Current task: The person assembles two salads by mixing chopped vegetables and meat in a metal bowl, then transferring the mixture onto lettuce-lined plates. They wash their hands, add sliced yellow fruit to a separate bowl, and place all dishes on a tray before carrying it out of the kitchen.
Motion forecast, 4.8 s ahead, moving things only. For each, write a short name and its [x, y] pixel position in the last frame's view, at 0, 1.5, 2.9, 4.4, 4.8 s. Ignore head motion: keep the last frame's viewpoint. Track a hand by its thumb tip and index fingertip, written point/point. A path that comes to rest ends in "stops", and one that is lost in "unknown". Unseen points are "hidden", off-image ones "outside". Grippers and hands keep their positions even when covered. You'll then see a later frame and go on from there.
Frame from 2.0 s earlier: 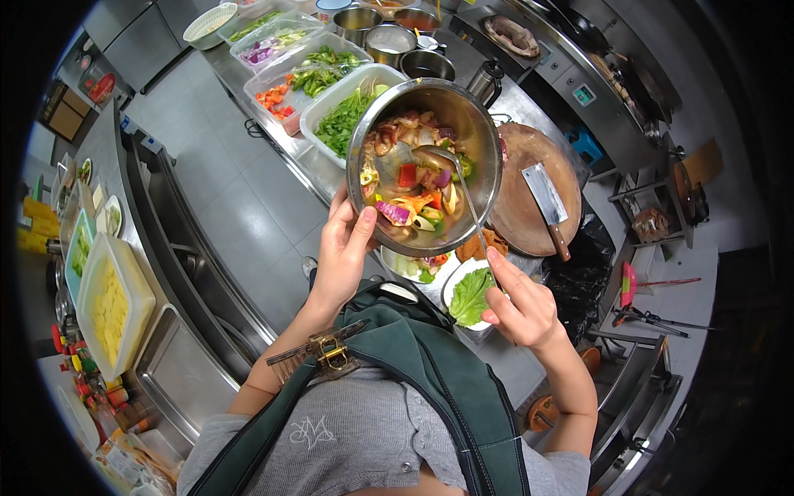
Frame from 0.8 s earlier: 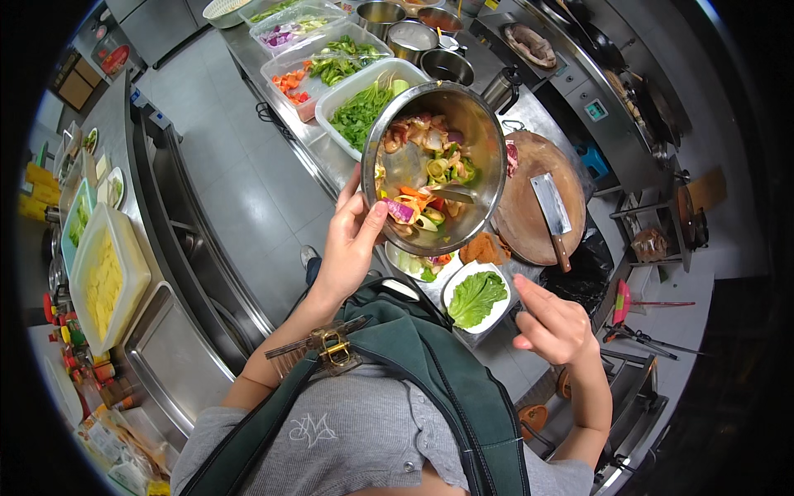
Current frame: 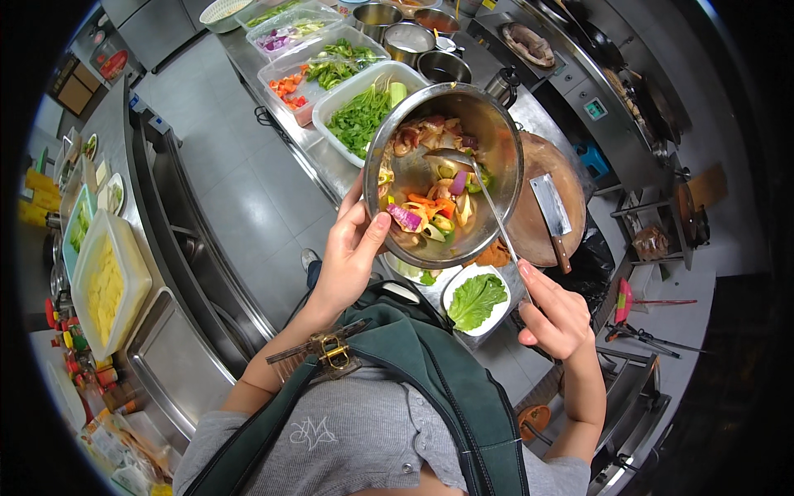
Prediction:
stainless steel mixing bowl: [443, 175] [419, 166] [420, 174] [424, 243] [385, 241]
long metal serving spoon: [486, 198] [451, 210] [454, 237] [539, 329] [521, 335]
chopped meat and vegetable mixture: [429, 184] [403, 180] [407, 194] [413, 254] [381, 254]
left hand: [383, 215]/[394, 216] [364, 189]/[380, 186] [368, 179]/[381, 181] [373, 247]/[382, 243] [333, 259]/[343, 251]
right hand: [510, 337]/[531, 304] [475, 306]/[495, 296] [454, 298]/[465, 300] [594, 356]/[573, 365] [557, 348]/[537, 354]

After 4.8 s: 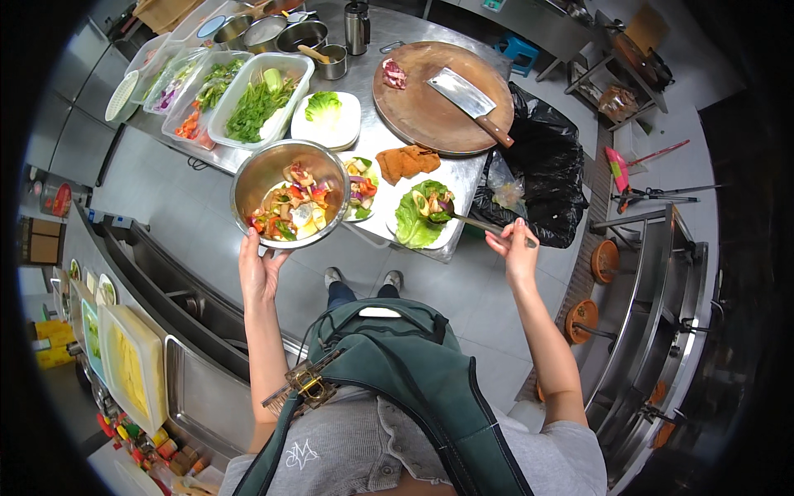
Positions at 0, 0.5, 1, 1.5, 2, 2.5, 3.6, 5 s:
stainless steel mixing bowl: [290, 193] [300, 206] [332, 208] [346, 215] [339, 195] [362, 200] [337, 198] [357, 200]
long metal serving spoon: [474, 222] [450, 225] [444, 218] [377, 223] [376, 243] [424, 222] [462, 218] [367, 217]
chopped meat and vegetable mixture: [293, 206] [301, 218] [325, 215] [351, 227] [329, 227] [352, 210] [334, 207] [361, 200]
left hand: [252, 229]/[262, 220] [261, 243]/[270, 234] [288, 240]/[301, 232] [292, 231]/[303, 223] [311, 216]/[321, 212] [319, 224]/[331, 220] [294, 224]/[307, 219] [304, 217]/[318, 212]
right hand: [521, 218]/[504, 235] [456, 258]/[459, 260] [464, 284]/[473, 279] [417, 287]/[435, 269] [425, 240]/[412, 262] [478, 209]/[462, 231] [482, 246]/[473, 255] [395, 273]/[388, 253]

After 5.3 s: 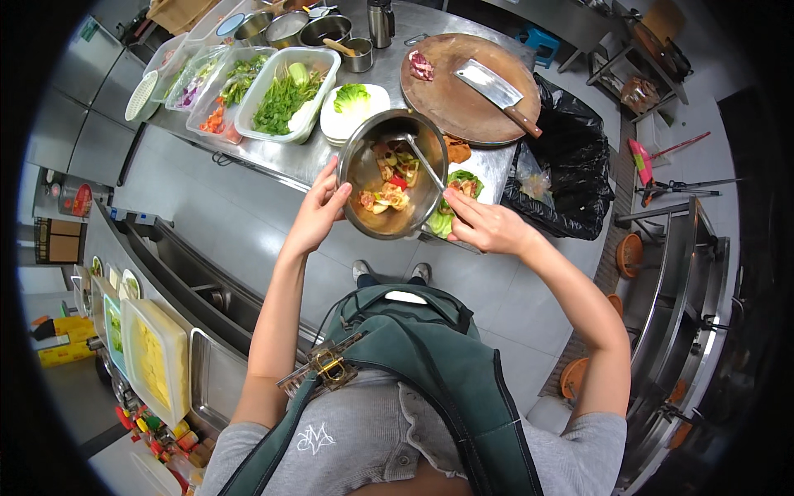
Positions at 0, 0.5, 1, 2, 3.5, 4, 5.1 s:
stainless steel mixing bowl: [392, 174] [439, 154] [463, 154] [467, 153] [479, 148] [482, 148] [425, 121]
long metal serving spoon: [429, 171] [467, 193] [490, 199] [472, 192] [484, 205] [495, 197] [500, 214]
chopped meat and vegetable mixture: [391, 181] [427, 170] [453, 195] [448, 200] [454, 196] stops
left hand: [348, 183]/[355, 187] [399, 166]/[386, 173] [430, 175]/[418, 179] [426, 167]/[413, 169] [441, 175]/[427, 173] [439, 177]/[427, 174] [388, 148]/[394, 143]
right hand: [453, 233]/[452, 217] [483, 236]/[497, 226] [497, 251]/[510, 247] [482, 233]/[495, 223] [489, 251]/[503, 243] [498, 247]/[513, 239] [511, 248]/[517, 246]

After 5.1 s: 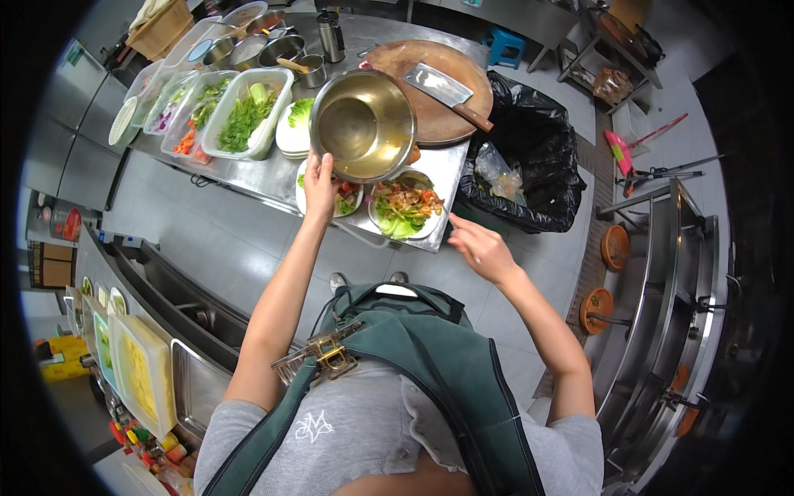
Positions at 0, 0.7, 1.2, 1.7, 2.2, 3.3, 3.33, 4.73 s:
stainless steel mixing bowl: [362, 125] [321, 141] [265, 151] [254, 140] [259, 147] [261, 156] [262, 155] [405, 91]
long metal serving spoon: [439, 206] [334, 173] [284, 182] [269, 171] [273, 178] [276, 186] [277, 185] [421, 95]
left hand: [328, 154]/[336, 149] [283, 182]/[292, 173] [233, 201]/[243, 190] [219, 189]/[230, 178] [227, 194]/[237, 183] [231, 203]/[244, 192] [232, 203]/[245, 192] [372, 109]/[379, 116]
right hand: [453, 240]/[460, 237] [361, 195]/[350, 179] [374, 200]/[376, 196] [373, 200]/[375, 198] [415, 203]/[422, 203] [397, 192]/[392, 187] [395, 191]/[391, 186] [442, 208]/[437, 193]

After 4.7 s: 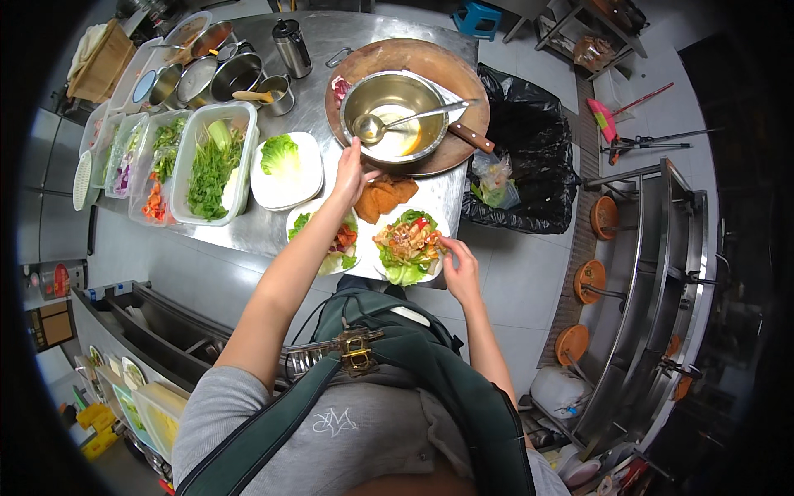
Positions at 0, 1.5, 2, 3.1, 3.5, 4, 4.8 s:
left hand: [356, 143]/[365, 146] [371, 237]/[374, 234] [369, 218]/[374, 214] [488, 312]/[485, 311] [549, 347]/[546, 337] [627, 314]/[627, 308] [680, 295]/[677, 292]
right hand: [449, 255]/[443, 239] [451, 260]/[449, 253] [455, 266]/[453, 259] [530, 353]/[522, 342] [554, 396]/[553, 387] [602, 394]/[604, 388] [662, 356]/[663, 349]

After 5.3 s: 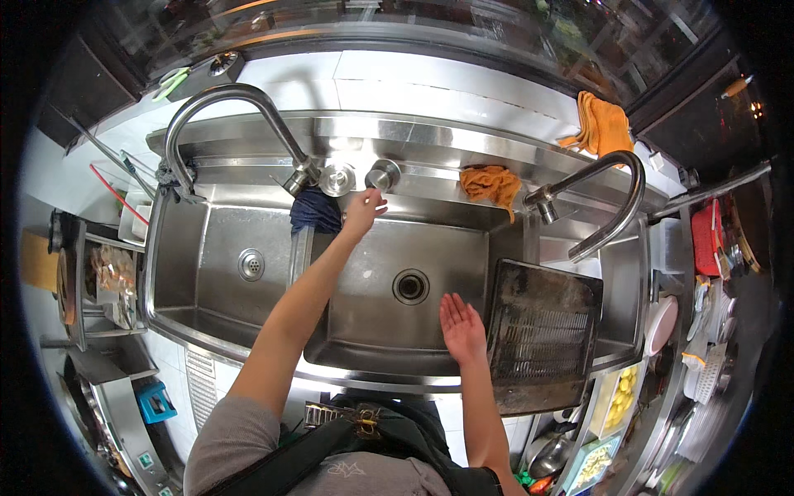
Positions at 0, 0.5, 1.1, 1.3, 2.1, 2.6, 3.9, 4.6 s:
small steel cup: [383, 175] [423, 238] [421, 239] [420, 240] [389, 236] [375, 184] [376, 176] [376, 176]
left hand: [379, 191]/[384, 200] [413, 266]/[412, 260] [410, 269]/[409, 265] [408, 268]/[409, 261] [382, 252]/[379, 253] [370, 196]/[377, 204] [250, 261]/[258, 263] [223, 265]/[239, 260]
right hand: [471, 304]/[455, 296] [475, 245]/[462, 220] [470, 248]/[460, 223] [466, 249]/[457, 223] [423, 265]/[400, 255] [451, 298]/[436, 283] [294, 236]/[300, 256] [215, 276]/[226, 261]

